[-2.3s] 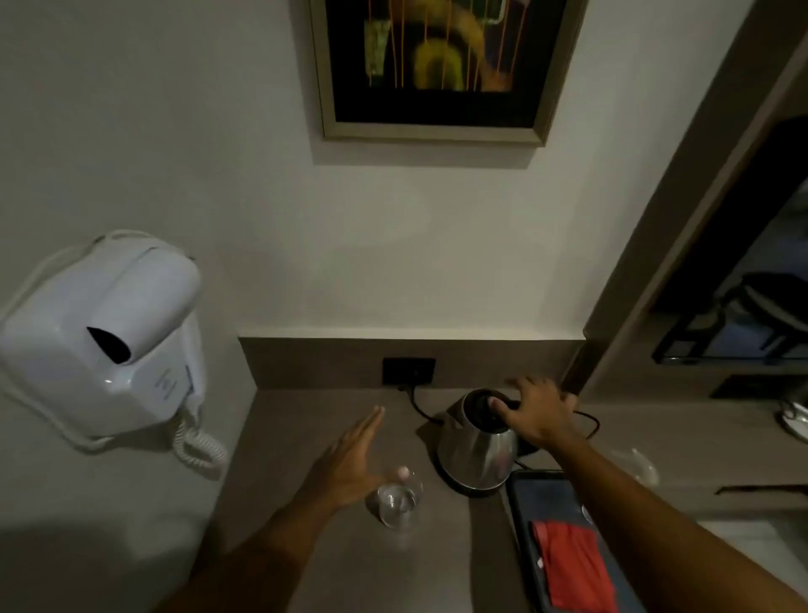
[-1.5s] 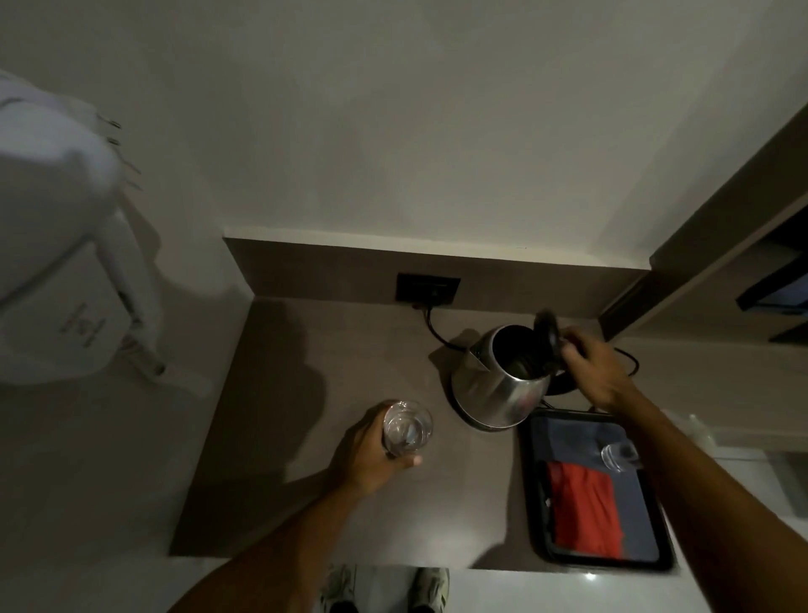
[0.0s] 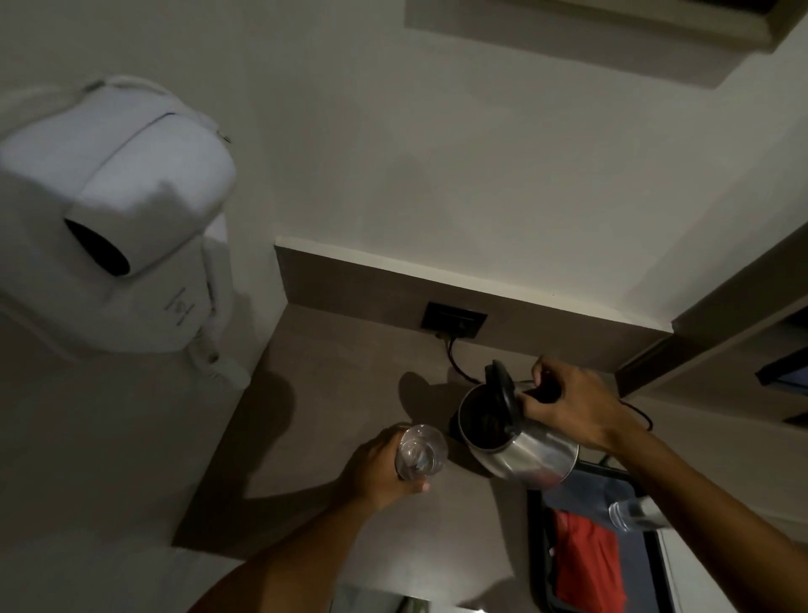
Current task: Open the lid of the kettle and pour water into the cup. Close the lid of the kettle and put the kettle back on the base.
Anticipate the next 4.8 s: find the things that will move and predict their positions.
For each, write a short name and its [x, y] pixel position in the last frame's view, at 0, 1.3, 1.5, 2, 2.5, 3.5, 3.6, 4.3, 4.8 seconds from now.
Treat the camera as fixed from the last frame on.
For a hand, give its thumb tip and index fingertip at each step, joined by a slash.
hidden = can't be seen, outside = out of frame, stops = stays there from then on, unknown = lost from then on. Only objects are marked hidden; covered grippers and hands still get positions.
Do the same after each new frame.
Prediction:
stainless steel electric kettle: [518, 439] [527, 437] [529, 436] [531, 441] [525, 440] [518, 415] stops
right hand: [516, 400]/[538, 392] [474, 396]/[512, 384] [476, 394]/[515, 379] [477, 399]/[515, 384] [469, 399]/[510, 384] [556, 377]/[566, 382] [561, 372]/[567, 381] [592, 385]/[581, 378] [595, 394]/[589, 378]

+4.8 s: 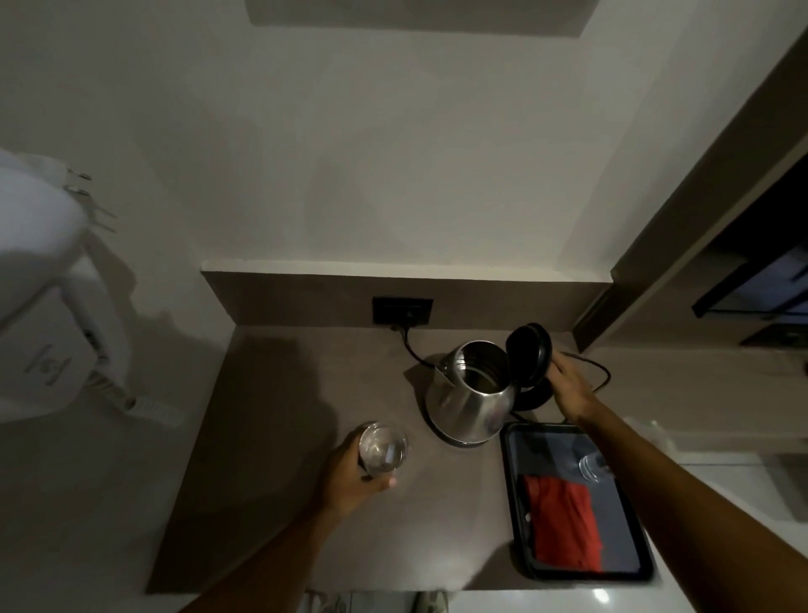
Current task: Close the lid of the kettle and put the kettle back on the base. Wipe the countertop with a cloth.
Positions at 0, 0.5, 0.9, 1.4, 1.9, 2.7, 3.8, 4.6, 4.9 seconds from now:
clear glass cup: [383, 450] [382, 448] [381, 450] [382, 451] [382, 450] [340, 436] [269, 417] stops
red cloth: [563, 522] [563, 522] [563, 522] [563, 522] [563, 522] [563, 522] [553, 509] [400, 454] [372, 416]
left hand: [393, 485]/[373, 432] [395, 486]/[373, 432] [397, 488]/[376, 430] [396, 487]/[374, 428] [399, 487]/[376, 429] [356, 463]/[344, 421] [303, 452]/[249, 445] [316, 508]/[310, 469] [318, 510]/[311, 472]
right hand: [534, 359]/[526, 344] [524, 353]/[511, 359] [480, 365]/[492, 360] [486, 363]/[510, 343] [515, 391]/[536, 360] [518, 407]/[537, 358] [534, 520]/[571, 492] [387, 472]/[415, 439] [373, 431]/[378, 396]

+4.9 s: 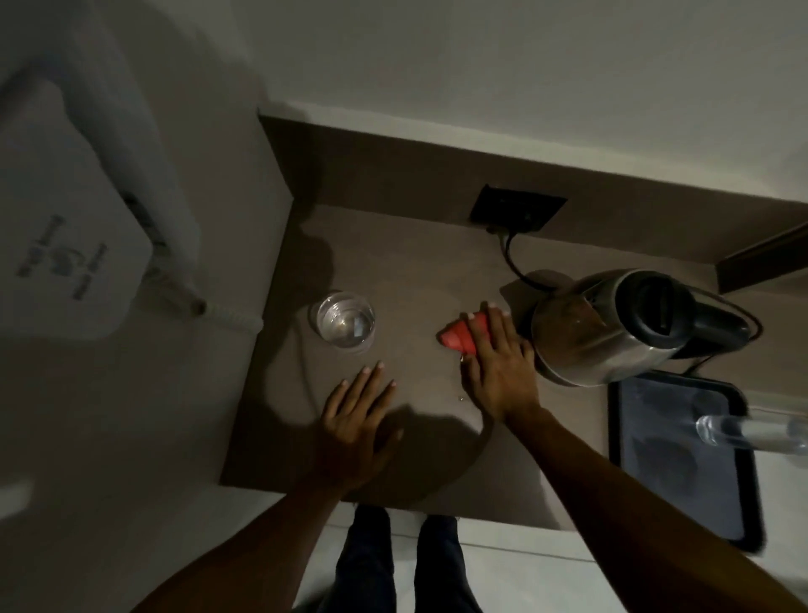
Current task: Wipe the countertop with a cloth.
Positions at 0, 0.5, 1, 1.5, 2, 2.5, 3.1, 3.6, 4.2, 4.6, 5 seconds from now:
red cloth: [467, 335] [468, 380] [499, 457] [504, 455] [535, 445] [419, 421] [418, 402] [475, 463] [417, 400] [540, 435] [459, 346]
left hand: [402, 429]/[391, 386] [388, 419]/[390, 379] [383, 418]/[388, 378] [381, 420]/[384, 380] [380, 421]/[383, 382] [376, 423]/[379, 383] [376, 416]/[378, 384] [377, 413]/[380, 379] [373, 416]/[376, 377] stops
right hand: [468, 353]/[477, 313] [467, 411]/[480, 360] [519, 490]/[508, 436] [519, 494]/[518, 434] [541, 489]/[551, 431] [405, 461]/[418, 410] [378, 436]/[417, 389] [442, 507]/[470, 454] [401, 441]/[414, 387] [514, 467]/[547, 434] [441, 373]/[466, 338]

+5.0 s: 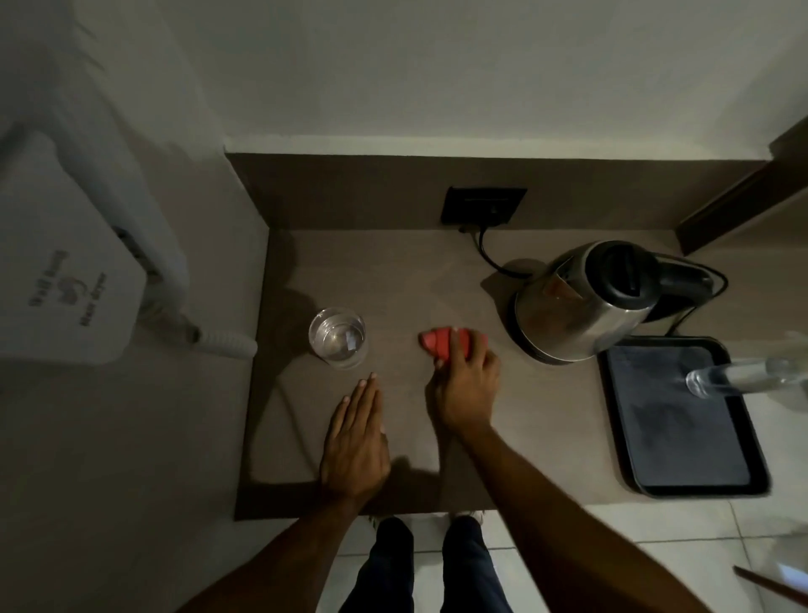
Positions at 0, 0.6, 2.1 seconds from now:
red cloth: [449, 343] [539, 438] [662, 411]
left hand: [383, 427]/[376, 392] [382, 425]/[375, 388] [377, 356]/[331, 330]
right hand: [437, 372]/[455, 335] [550, 472]/[537, 427] [642, 422]/[665, 386]

